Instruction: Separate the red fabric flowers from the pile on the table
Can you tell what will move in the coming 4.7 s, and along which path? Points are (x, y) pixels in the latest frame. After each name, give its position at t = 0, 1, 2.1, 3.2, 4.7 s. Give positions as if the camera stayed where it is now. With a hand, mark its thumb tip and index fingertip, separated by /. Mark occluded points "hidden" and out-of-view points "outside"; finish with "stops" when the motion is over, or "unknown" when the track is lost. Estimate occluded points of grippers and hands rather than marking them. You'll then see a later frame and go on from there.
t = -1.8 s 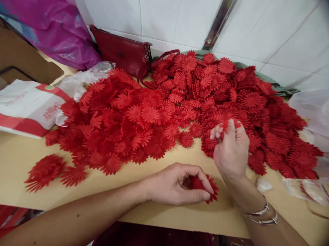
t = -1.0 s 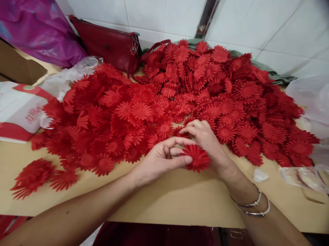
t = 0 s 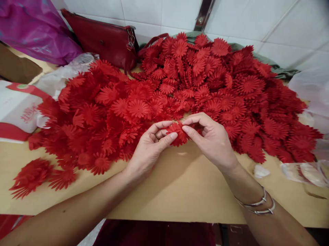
layered red fabric flower: (177, 134) (186, 140) (171, 130) (178, 133) (149, 111)
left hand: (178, 134)/(172, 124) (185, 142)/(179, 130) (170, 131)/(163, 119) (179, 134)/(177, 135) (158, 123)/(141, 98)
right hand: (184, 127)/(183, 126) (190, 126)/(183, 109) (206, 109)/(200, 112) (182, 129)/(186, 127) (184, 131)/(186, 130)

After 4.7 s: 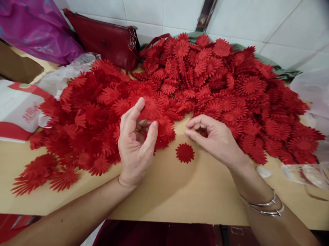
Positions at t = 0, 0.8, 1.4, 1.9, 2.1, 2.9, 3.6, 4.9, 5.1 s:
dark red fabric flower: (185, 152) (185, 152) (185, 152) (185, 152) (185, 152) (185, 152) (185, 152) (185, 152) (198, 153)
red fabric flower: hidden (177, 129) (177, 131) (176, 128) (170, 128) (164, 114) hidden hidden hidden
red fabric flower: hidden hidden hidden (191, 124) (196, 118) (187, 126) (179, 133) (178, 128) hidden
left hand: (160, 124)/(143, 98) (177, 131)/(171, 121) (180, 135)/(172, 122) (172, 131)/(168, 120) (166, 128)/(164, 118) (164, 128)/(161, 116) (179, 133)/(171, 121) (173, 133)/(169, 125) (191, 148)/(189, 144)
right hand: (185, 132)/(187, 130) (190, 126)/(191, 121) (182, 129)/(183, 134) (194, 119)/(196, 126) (204, 112)/(201, 115) (177, 133)/(173, 122) (183, 128)/(182, 132) (190, 128)/(189, 120) (190, 133)/(190, 126)

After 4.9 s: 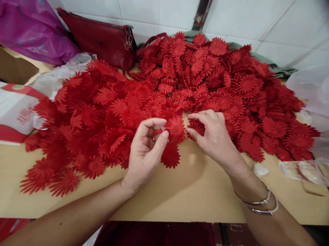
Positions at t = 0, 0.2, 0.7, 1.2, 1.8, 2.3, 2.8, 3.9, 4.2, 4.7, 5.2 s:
dark red fabric flower: (171, 156) (196, 152) hidden hidden hidden hidden hidden hidden hidden hidden hidden
red fabric flower: hidden hidden hidden (193, 147) (172, 128) (173, 130) (169, 127) (167, 130) (161, 114) hidden hidden
small red fabric flower stack: hidden hidden hidden hidden hidden (189, 122) (197, 118) (197, 121) (196, 121) (185, 122) (174, 124)
left hand: (170, 132)/(166, 124) (188, 147)/(187, 143) (163, 127)/(159, 121) (183, 144)/(182, 138) (173, 132)/(166, 125) (172, 132)/(167, 125) (159, 128)/(165, 124) (162, 130)/(168, 124) (154, 128)/(161, 118) (161, 123)/(149, 107) (178, 135)/(169, 120)
right hand: (188, 128)/(187, 120) (188, 132)/(188, 125) (191, 126)/(188, 121) (180, 137)/(173, 130) (174, 134)/(176, 133) (192, 119)/(195, 123) (195, 113)/(193, 112) (205, 107)/(192, 115) (190, 118)/(190, 119) (176, 136)/(179, 131) (179, 131)/(178, 131)

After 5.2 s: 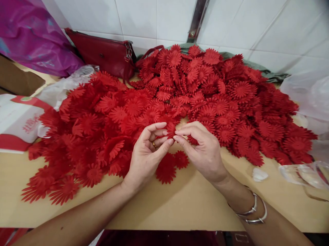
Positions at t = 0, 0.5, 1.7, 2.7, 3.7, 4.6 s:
small red fabric flower stack: (171, 131) (172, 138) (195, 123) (170, 135) (189, 118) (175, 135)
left hand: (175, 141)/(166, 126) (173, 138)/(166, 130) (159, 131)/(160, 126) (172, 137)/(165, 126) (161, 130)/(155, 124) (170, 137)/(160, 131)
right hand: (176, 137)/(175, 137) (175, 136)/(175, 142) (190, 121)/(192, 120) (174, 137)/(174, 138) (190, 122)/(194, 125) (167, 143)/(175, 132)

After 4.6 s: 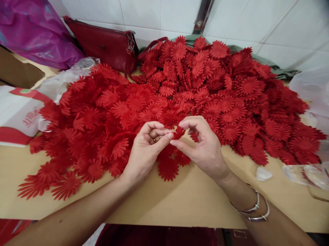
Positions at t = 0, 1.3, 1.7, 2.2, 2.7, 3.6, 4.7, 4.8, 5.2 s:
small red fabric flower stack: (178, 132) (177, 131) (194, 112) (186, 120) (177, 127) hidden hidden hidden hidden
left hand: (173, 134)/(163, 127) (172, 131)/(162, 131) (162, 124)/(155, 123) (159, 124)/(155, 122) (176, 134)/(167, 122) (174, 142)/(180, 131) (202, 201)/(207, 196) (202, 207)/(209, 195) (188, 166)/(189, 150)
right hand: (171, 140)/(179, 129) (179, 131)/(182, 134) (198, 114)/(193, 116) (173, 147)/(175, 131) (181, 130)/(184, 122) (198, 122)/(193, 115) (184, 117)/(182, 110) (191, 126)/(190, 120) (207, 133)/(211, 126)

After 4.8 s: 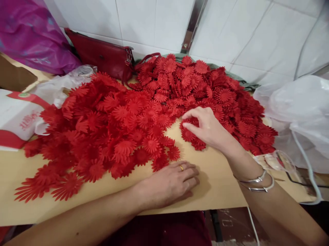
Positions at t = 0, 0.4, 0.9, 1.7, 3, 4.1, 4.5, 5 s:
small white lump: hidden hidden hidden (243, 159) (214, 125) (204, 129) (207, 126) (204, 132)
round red fabric flower stack: (198, 143) (202, 140) (213, 142) (186, 123) (187, 129) (197, 129) stops
left hand: (194, 191)/(199, 182) (181, 160)/(182, 147) (194, 162)/(197, 143) (179, 120)/(184, 118) (181, 123)/(193, 123) (195, 130)/(188, 127) (196, 132)/(191, 128) (194, 132)/(189, 125)
right hand: (182, 127)/(181, 122) (195, 132)/(198, 127) (213, 143)/(211, 140) (238, 159)/(243, 157) (214, 127)/(214, 124) (202, 140)/(197, 134) (203, 136)/(198, 128) (201, 143)/(195, 134)

